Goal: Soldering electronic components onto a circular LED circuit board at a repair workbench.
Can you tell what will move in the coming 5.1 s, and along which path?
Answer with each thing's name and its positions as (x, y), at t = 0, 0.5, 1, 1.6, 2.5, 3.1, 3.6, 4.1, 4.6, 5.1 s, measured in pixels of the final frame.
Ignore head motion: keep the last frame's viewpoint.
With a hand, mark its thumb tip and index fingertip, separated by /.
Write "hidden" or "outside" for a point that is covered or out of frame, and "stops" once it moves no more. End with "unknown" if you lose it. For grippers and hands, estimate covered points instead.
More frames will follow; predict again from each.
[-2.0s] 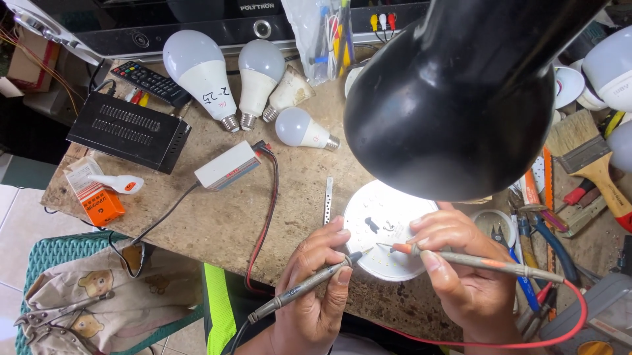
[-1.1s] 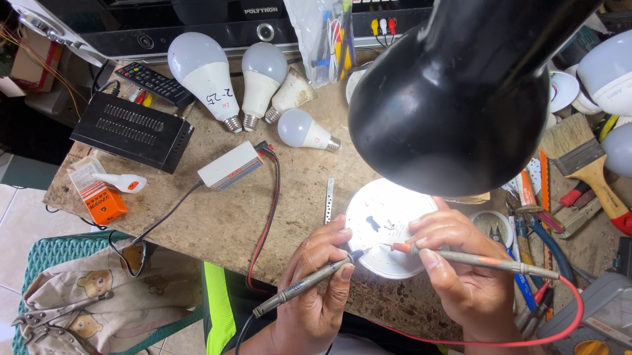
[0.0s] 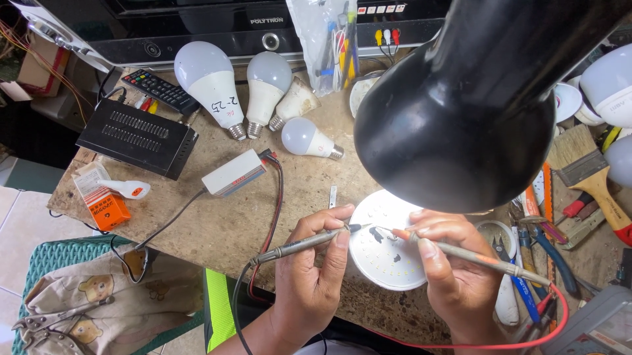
round white LED circuit board: (394, 240) (394, 240) (395, 240) (392, 244) (375, 241) (372, 238) (374, 239) (381, 238) (379, 233) (377, 242)
grey test probe with black tip and lead: (304, 244) (303, 245) (295, 250) (310, 212) (280, 233) (280, 234) (280, 239) (281, 251) (295, 209) (285, 226)
grey test probe with red tip and lead: (470, 256) (469, 255) (497, 263) (477, 255) (441, 280) (435, 277) (436, 275) (459, 243) (442, 281) (444, 273)
left hand: (341, 237)/(341, 228) (341, 237)/(340, 230) (334, 239)/(332, 229) (349, 214)/(348, 208) (317, 229)/(318, 222) (316, 230)/(317, 224) (318, 232)/(319, 226) (315, 242)/(322, 237) (331, 208)/(333, 204) (323, 224)/(323, 220)
right hand: (425, 241)/(421, 240) (424, 242)/(418, 240) (458, 247)/(458, 237) (441, 234)/(443, 222) (406, 256)/(403, 253) (398, 252)/(393, 250) (397, 252)/(392, 248) (427, 225)/(426, 218) (412, 257)/(413, 248) (407, 249)/(404, 245)

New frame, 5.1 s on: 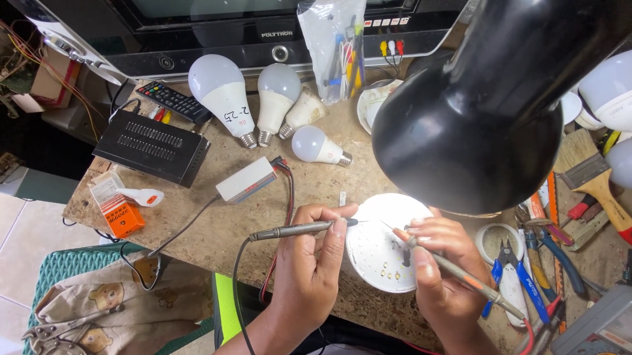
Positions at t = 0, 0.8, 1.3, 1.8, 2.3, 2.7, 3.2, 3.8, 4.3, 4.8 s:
round white LED circuit board: (391, 243) (391, 243) (385, 246) (386, 239) (387, 256) (385, 256) (385, 257) (385, 256) (386, 257) (385, 269)
grey test probe with black tip and lead: (302, 229) (307, 238) (297, 259) (298, 228) (298, 241) (301, 240) (302, 243) (301, 244) (300, 246) (286, 269)
grey test probe with red tip and lead: (456, 272) (454, 273) (447, 282) (475, 282) (465, 270) (447, 298) (443, 297) (442, 296) (471, 303) (465, 277)
left hand: (339, 226)/(338, 223) (343, 232)/(342, 227) (332, 245)/(333, 241) (336, 224)/(337, 219) (335, 238)/(335, 234) (339, 237)/(339, 231) (339, 239)/(338, 233) (338, 239)/(338, 235) (337, 242)/(337, 236) (323, 262)/(322, 257)
right hand: (420, 250)/(417, 246) (417, 254)/(416, 251) (414, 264)/(415, 264) (454, 263)/(462, 255) (434, 251)/(436, 241) (415, 275)/(417, 269) (409, 273)/(411, 268) (407, 274)/(409, 267) (448, 280)/(453, 273) (434, 257)/(435, 246)

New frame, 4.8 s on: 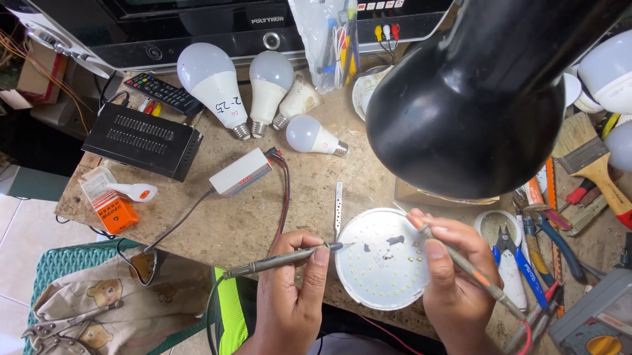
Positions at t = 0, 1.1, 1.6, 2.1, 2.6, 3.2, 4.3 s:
grey test probe with black tip and lead: (282, 260) (307, 239) (301, 247) (296, 240) (318, 232) (317, 228) (314, 226)
grey test probe with red tip and lead: (464, 264) (444, 300) (454, 297) (461, 299) (458, 297) (459, 298) (450, 294)
left hand: (320, 253)/(319, 247) (344, 235)/(343, 231) (339, 241)/(339, 240) (333, 234)/(334, 233) (356, 229)/(353, 226) (356, 225)/(352, 223) (352, 223)/(352, 227)
right hand: (433, 244)/(434, 233) (416, 272)/(416, 271) (426, 269)/(429, 267) (431, 269)/(435, 268) (429, 270)/(432, 269) (431, 271)/(434, 269) (422, 268)/(425, 267)

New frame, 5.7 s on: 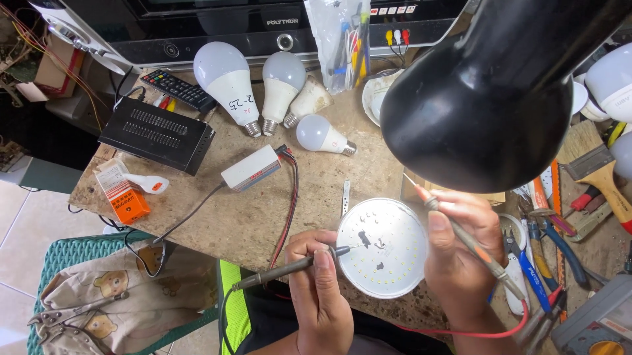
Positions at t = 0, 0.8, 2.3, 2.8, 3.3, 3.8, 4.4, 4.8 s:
round white LED circuit board: (382, 248) (379, 248) (379, 248) (378, 247) (376, 248) (377, 248) (372, 253) (370, 254)
grey test probe with black tip and lead: (290, 268) (291, 246) (286, 228) (283, 229) (284, 231) (285, 230) (289, 229) (291, 229)
grey test probe with red tip and lead: (467, 240) (445, 283) (450, 266) (439, 272) (435, 272) (435, 272) (428, 268) (429, 270)
left hand: (317, 256)/(328, 256) (323, 235)/(330, 237) (322, 220)/(327, 223) (319, 221)/(323, 225) (321, 222)/(323, 227) (323, 221)/(324, 227) (320, 223)/(327, 223) (320, 224)/(326, 220)
right hand: (437, 217)/(444, 209) (409, 258)/(409, 258) (416, 251)/(422, 233) (398, 253)/(398, 247) (395, 252)/(393, 247) (395, 252)/(394, 246) (396, 251)/(395, 248) (397, 249)/(397, 250)

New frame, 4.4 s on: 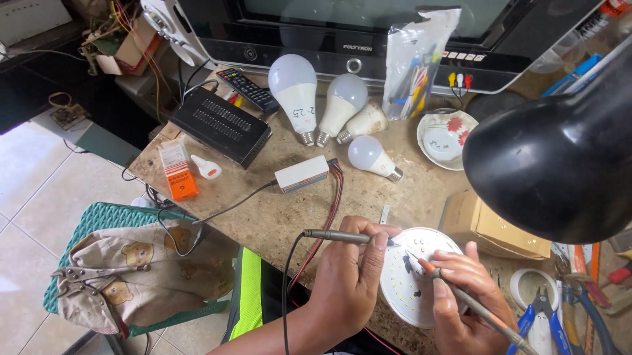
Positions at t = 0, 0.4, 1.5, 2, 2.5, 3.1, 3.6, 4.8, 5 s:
grey test probe with black tip and lead: (348, 237) (348, 237) (336, 235) (332, 241) (333, 243) (324, 260) (326, 260) (324, 265) (325, 265)
grey test probe with red tip and lead: (474, 305) (473, 307) (478, 318) (474, 316) (472, 315) (476, 327) (474, 328) (466, 335) (465, 335)
left hand: (381, 238)/(382, 240) (380, 238)/(382, 236) (372, 237)/(370, 242) (369, 241)/(367, 249) (369, 243)/(369, 249) (361, 258)/(361, 261) (364, 260)/(363, 263) (359, 264)/(358, 265) (361, 265)/(359, 265)
right hand: (442, 280)/(441, 278) (441, 280)/(443, 280) (440, 288)/(441, 283) (435, 287)/(436, 282) (433, 288)/(435, 283) (435, 298)/(437, 295) (432, 297)/(433, 296) (427, 304)/(429, 302) (426, 304)/(428, 302)

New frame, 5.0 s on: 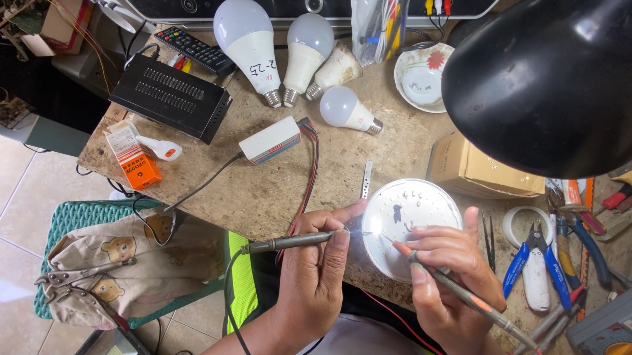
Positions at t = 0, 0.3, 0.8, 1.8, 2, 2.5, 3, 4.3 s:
grey test probe with black tip and lead: (301, 241) (300, 229) (300, 249) (295, 248) (303, 261) (304, 257) (304, 250) (305, 247)
grey test probe with red tip and lead: (462, 292) (465, 297) (463, 300) (471, 300) (473, 303) (468, 305) (465, 307) (461, 306)
left hand: (341, 234)/(341, 234) (340, 226)/(339, 228) (339, 243)/(339, 243) (335, 244)/(337, 244) (341, 255)/(342, 255) (343, 252)/(343, 251) (344, 245)/(343, 246) (345, 243)/(344, 244)
right hand: (418, 265)/(419, 263) (423, 268)/(424, 264) (422, 272)/(425, 271) (427, 272)/(429, 268) (428, 274)/(430, 272) (424, 276)/(426, 274) (421, 276)/(423, 275) (417, 269)/(420, 268)

